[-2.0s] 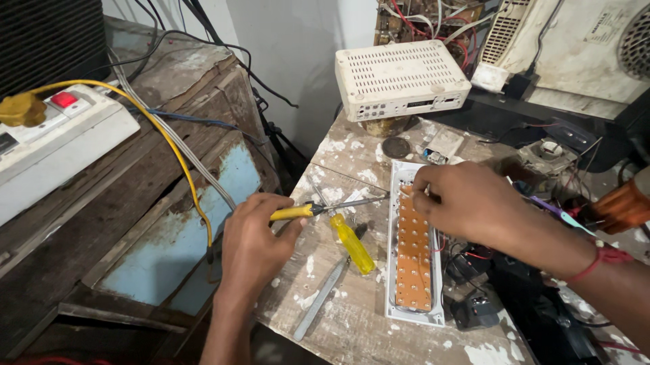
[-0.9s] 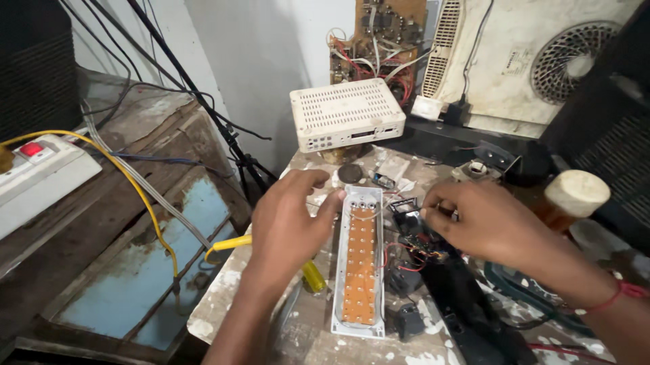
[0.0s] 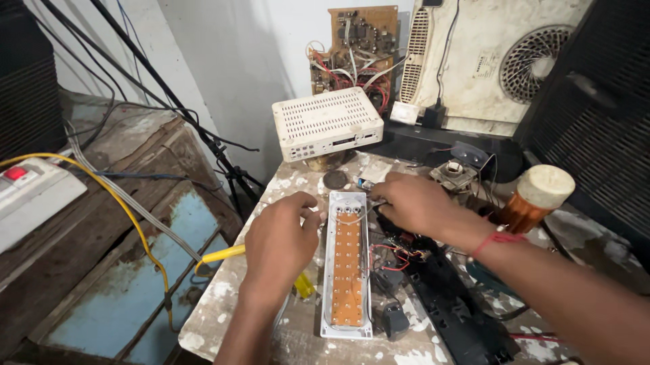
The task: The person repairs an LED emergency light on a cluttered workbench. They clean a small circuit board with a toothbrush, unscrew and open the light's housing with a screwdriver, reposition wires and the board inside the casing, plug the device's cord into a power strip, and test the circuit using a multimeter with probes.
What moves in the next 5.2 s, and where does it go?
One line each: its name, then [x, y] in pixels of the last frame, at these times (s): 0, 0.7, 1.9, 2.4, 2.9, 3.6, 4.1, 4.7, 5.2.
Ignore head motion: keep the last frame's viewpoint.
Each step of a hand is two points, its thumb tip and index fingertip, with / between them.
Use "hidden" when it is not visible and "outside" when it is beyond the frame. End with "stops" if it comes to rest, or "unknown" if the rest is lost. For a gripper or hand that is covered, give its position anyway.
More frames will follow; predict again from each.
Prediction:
red and black test probes with leads: hidden hidden [509, 243] [509, 243] [509, 243] [509, 243] [509, 232] [540, 216] [604, 216]
purple and light blue toothbrush: [472, 226] [472, 226] [472, 226] [472, 226] [472, 226] [472, 226] [472, 226] [510, 189] [585, 185]
short white cable: hidden hidden [497, 214] [567, 221] [547, 277] [547, 277] [547, 277] [547, 277] hidden
left hand: [316, 215]/[312, 206] [342, 188]/[332, 182] [457, 220]/[459, 212] [437, 233]/[424, 217] [446, 243]/[436, 226] [479, 269]/[479, 256] [462, 241]/[462, 235] [521, 240]/[491, 245] [591, 214]/[575, 249]
right hand: [386, 209]/[377, 199] [392, 188]/[390, 184] [545, 219]/[536, 214] [605, 228]/[608, 215] [576, 266]/[579, 240] [563, 326]/[562, 259] [465, 263]/[490, 260] [534, 228]/[525, 242] [597, 223]/[595, 250]

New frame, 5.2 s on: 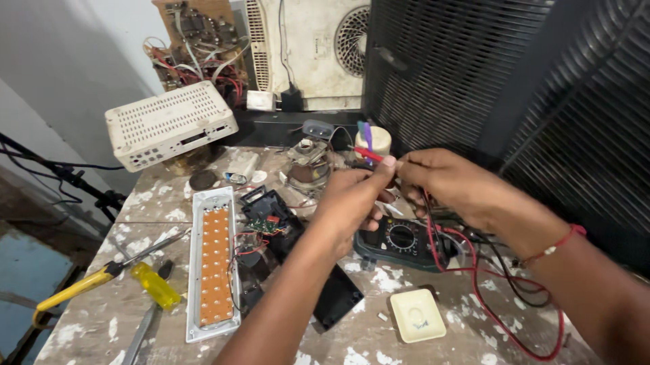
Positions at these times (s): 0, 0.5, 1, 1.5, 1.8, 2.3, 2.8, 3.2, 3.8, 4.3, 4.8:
digital multimeter: [402, 239] [402, 239] [402, 239] [398, 239] [371, 229] [360, 225] [355, 213] [344, 218] stops
red and black test probes with leads: [376, 159] [373, 143] [311, 110] [269, 122] [244, 132] [236, 143] [242, 145] [243, 145] [226, 144] [211, 146] [151, 164]
purple and light blue toothbrush: [367, 137] [397, 127] [381, 173] stops
left hand: [388, 161]/[388, 192] [385, 140]/[383, 152] [306, 101]/[319, 115] [278, 111]/[289, 130] [256, 123]/[266, 141] [250, 134]/[261, 152] [259, 139]/[265, 161] [265, 145]/[269, 165] [248, 140]/[255, 162] [231, 139]/[241, 154] [170, 144]/[192, 151]
right hand: [395, 167]/[399, 190] [437, 211]/[436, 219] [453, 240]/[462, 230] [423, 279]/[425, 211] [390, 267]/[394, 208] [379, 267]/[385, 213] [358, 247]/[392, 215] [354, 267]/[366, 193] [402, 145]/[395, 141] [395, 169]/[391, 163] [425, 227]/[426, 216]

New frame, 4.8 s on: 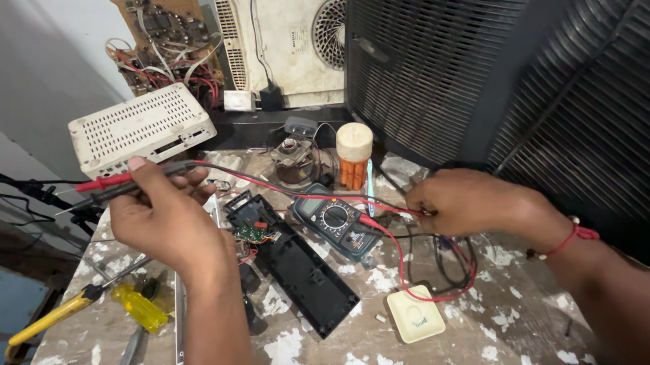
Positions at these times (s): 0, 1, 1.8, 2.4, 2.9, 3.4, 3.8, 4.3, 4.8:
digital multimeter: [336, 220] [336, 220] [336, 220] [336, 220] [336, 220] [335, 213] [356, 191] [359, 168] [347, 174]
red and black test probes with leads: [112, 187] [220, 148] [292, 151] [298, 154] [258, 168] [246, 170] [249, 165] [297, 158] [299, 156]
left hand: [136, 158]/[163, 165] [226, 146]/[249, 152] [298, 153]/[315, 154] [317, 158]/[325, 161] [271, 162]/[289, 167] [265, 163]/[281, 166] [272, 165]/[284, 172] [311, 161]/[323, 155] [311, 162]/[326, 162]
right hand: [418, 225]/[418, 213] [395, 171]/[387, 164] [332, 185]/[329, 177] [346, 177]/[342, 177] [359, 225]/[360, 202] [354, 253]/[367, 205] [377, 237]/[385, 177] [375, 222]/[390, 155] [371, 226]/[372, 161]

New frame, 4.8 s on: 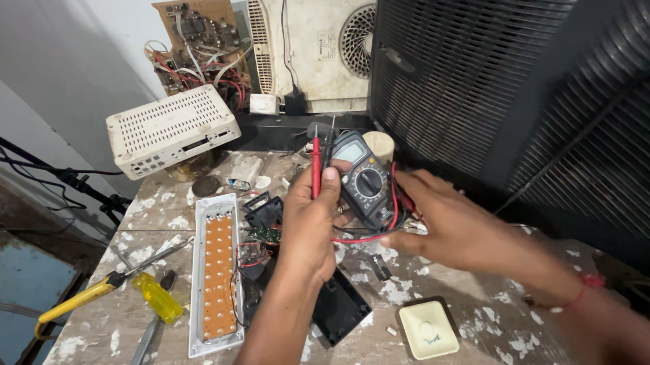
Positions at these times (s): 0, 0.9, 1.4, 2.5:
digital multimeter: [367, 182] [356, 182] [359, 185] [349, 188]
red and black test probes with leads: [321, 162] [313, 162] [318, 167] [286, 171]
left hand: [332, 168]/[346, 169] [327, 170]/[339, 162] [331, 170]/[342, 164] [300, 171]/[304, 178]
right hand: [388, 236]/[393, 171] [361, 188]/[368, 175] [363, 190]/[368, 177] [358, 199]/[366, 183]

